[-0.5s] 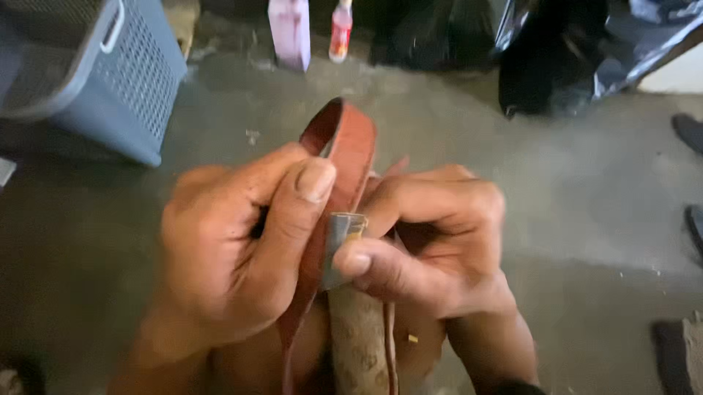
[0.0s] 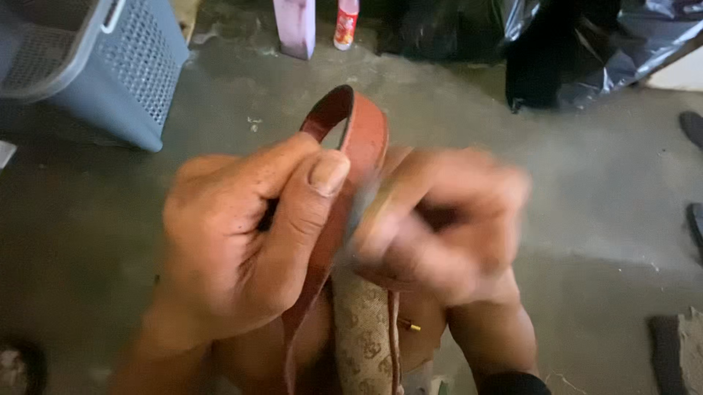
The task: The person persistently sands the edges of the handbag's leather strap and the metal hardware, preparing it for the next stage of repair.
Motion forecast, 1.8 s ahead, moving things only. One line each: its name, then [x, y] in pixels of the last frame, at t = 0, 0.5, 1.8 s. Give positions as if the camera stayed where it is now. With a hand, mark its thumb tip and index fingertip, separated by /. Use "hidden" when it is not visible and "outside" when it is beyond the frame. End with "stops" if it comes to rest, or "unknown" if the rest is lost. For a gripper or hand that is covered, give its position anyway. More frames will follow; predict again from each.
reddish-brown leather handbag strap: [349, 189] [351, 195] [345, 205]
small gray sandpaper block: [364, 214] [381, 185] [377, 188]
right hand: [369, 197]/[393, 234] [362, 227]/[371, 245] [356, 232]/[384, 246]

